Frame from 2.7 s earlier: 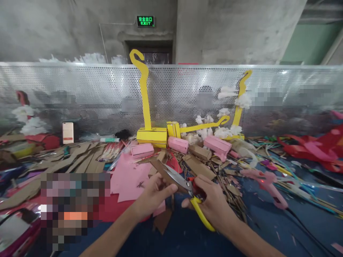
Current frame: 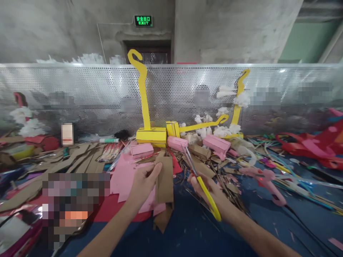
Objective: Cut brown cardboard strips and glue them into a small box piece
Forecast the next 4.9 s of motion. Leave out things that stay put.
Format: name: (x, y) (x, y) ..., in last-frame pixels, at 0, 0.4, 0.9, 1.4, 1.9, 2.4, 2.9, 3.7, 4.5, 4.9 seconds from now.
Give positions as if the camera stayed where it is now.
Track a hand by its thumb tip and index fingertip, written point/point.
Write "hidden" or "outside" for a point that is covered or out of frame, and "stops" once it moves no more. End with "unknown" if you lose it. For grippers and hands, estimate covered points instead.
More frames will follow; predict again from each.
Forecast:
scissors with yellow and red handles: (196, 175) (196, 175) (188, 184) stops
folded brown cardboard piece: (165, 179) (165, 175) (163, 169) (161, 169) (159, 168) (152, 163) stops
left hand: (161, 164)/(158, 178) (160, 163)/(162, 171) (161, 166)/(163, 165) (165, 172)/(163, 172) (166, 174)/(165, 171) (157, 166)/(156, 163) (158, 169)/(155, 164) stops
right hand: (191, 178)/(190, 183) (190, 179)/(189, 182) (184, 197)/(191, 188) (182, 198)/(195, 194) (182, 198)/(195, 196) (189, 196)/(193, 182) (186, 200)/(193, 189) (185, 193)/(198, 190) (186, 196)/(194, 186) (183, 196)/(199, 194)

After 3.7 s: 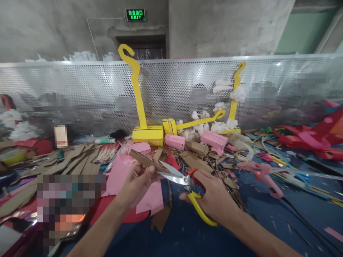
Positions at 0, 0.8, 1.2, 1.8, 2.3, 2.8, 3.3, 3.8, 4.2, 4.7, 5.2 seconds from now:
folded brown cardboard piece: (148, 163) (148, 164) (148, 164) (149, 164) (153, 167) (152, 167) (151, 166) (152, 166) (151, 165) (153, 167) (154, 169)
left hand: (155, 167)/(153, 161) (152, 167)/(150, 164) (155, 169)/(152, 164) (154, 169)/(152, 163) (159, 172)/(158, 167) (160, 173)/(158, 167) (159, 172)/(158, 167) (160, 172)/(159, 167) (160, 171)/(160, 167) (161, 174)/(160, 168) (166, 179)/(167, 175)
right hand: (183, 192)/(195, 188) (184, 194)/(192, 183) (180, 194)/(197, 191) (180, 194)/(199, 192) (179, 198)/(196, 192) (179, 197)/(200, 195) (180, 196)/(193, 187) (181, 192)/(200, 192) (183, 192)/(193, 186) (180, 194)/(196, 192) (179, 197)/(195, 193)

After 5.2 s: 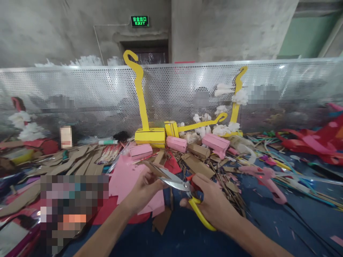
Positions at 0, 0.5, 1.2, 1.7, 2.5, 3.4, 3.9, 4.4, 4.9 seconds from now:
folded brown cardboard piece: (156, 171) (156, 171) (159, 174) (160, 176) (160, 177) (167, 180) (169, 181) (172, 184) (171, 181)
left hand: (168, 181)/(168, 176) (166, 179)/(166, 173) (171, 183)/(171, 181) (175, 187)/(171, 184) (174, 186)/(174, 182) (166, 179)/(167, 173) (169, 180)/(168, 179) (168, 180)/(166, 180) (170, 182)/(167, 181)
right hand: (180, 199)/(196, 195) (180, 198)/(198, 196) (180, 201)/(195, 197) (179, 203)/(192, 195) (180, 200)/(195, 197) (181, 194)/(195, 191) (181, 197)/(196, 191) (180, 199)/(201, 195) (183, 199)/(193, 188)

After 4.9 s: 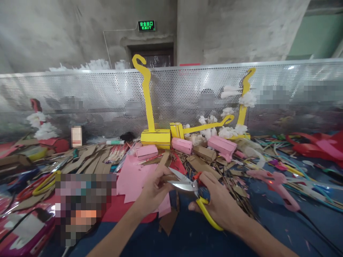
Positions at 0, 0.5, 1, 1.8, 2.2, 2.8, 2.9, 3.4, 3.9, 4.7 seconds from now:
scissors with yellow and red handles: (195, 187) (196, 189) (195, 185) (195, 188) (196, 188) (195, 184) (195, 185) (196, 186) (195, 188) (206, 178)
left hand: (177, 184)/(175, 182) (179, 185)/(179, 182) (175, 180)/(174, 177) (176, 180)/(176, 179) (175, 180)/(176, 178) (170, 172)/(171, 171) (171, 174)/(171, 172) (171, 174)/(171, 171) (170, 176)/(171, 173) (166, 168)/(165, 163)
right hand: (189, 201)/(199, 190) (189, 197)/(208, 198) (190, 196)/(201, 190) (189, 197)/(204, 197) (188, 199)/(206, 199) (191, 193)/(201, 188) (191, 194)/(201, 190) (190, 195)/(205, 194) (189, 201)/(205, 200) (196, 180)/(198, 178)

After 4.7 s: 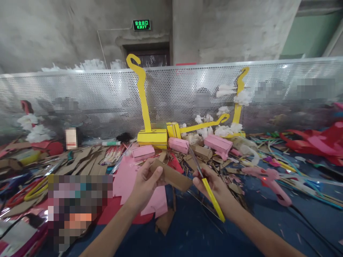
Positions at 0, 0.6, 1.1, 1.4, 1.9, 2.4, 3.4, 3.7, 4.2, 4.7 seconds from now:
scissors with yellow and red handles: (202, 176) (213, 168) (213, 168) (213, 168) (211, 170) (204, 173) (187, 184) stops
folded brown cardboard piece: (172, 176) (179, 180) (179, 180) (177, 187) (176, 193) (167, 166) (157, 163) stops
left hand: (161, 168)/(161, 163) (170, 174)/(164, 173) (167, 172)/(165, 173) (174, 184)/(182, 194) (181, 202)/(190, 209) (165, 167)/(162, 165) (167, 172)/(166, 167) (167, 173)/(165, 167) (171, 176)/(168, 170) (169, 175)/(167, 172)
right hand: (192, 179)/(194, 177) (198, 174)/(200, 173) (197, 175)/(199, 172) (197, 176)/(197, 173) (194, 180)/(194, 179) (191, 180)/(196, 183) (188, 200)/(193, 189) (188, 199)/(194, 189) (186, 200)/(195, 194) (186, 203)/(200, 199)

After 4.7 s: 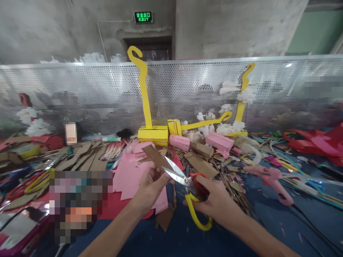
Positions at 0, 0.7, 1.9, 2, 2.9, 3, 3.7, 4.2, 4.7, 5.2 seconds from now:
scissors with yellow and red handles: (189, 183) (191, 183) (193, 173) (193, 173) (186, 187) (186, 187) (186, 186) (187, 189) (189, 184) (186, 188)
folded brown cardboard piece: (159, 161) (159, 161) (164, 169) (164, 169) (163, 169) (163, 169) (157, 164) (158, 165) (152, 160) (152, 160)
left hand: (171, 172)/(169, 169) (172, 172)/(169, 170) (168, 166)/(167, 164) (167, 166)/(167, 162) (168, 171)/(171, 168) (167, 171)/(170, 168) (160, 165)/(161, 163) (159, 166)/(160, 163) (154, 162)/(153, 158) (155, 161)/(153, 158)
right hand: (187, 200)/(201, 196) (187, 193)/(200, 196) (187, 187)/(192, 184) (187, 188)/(192, 184) (184, 209)/(197, 202) (184, 209)/(196, 202) (185, 204)/(193, 195) (182, 206)/(198, 202) (186, 201)/(194, 192) (183, 204)/(195, 197)

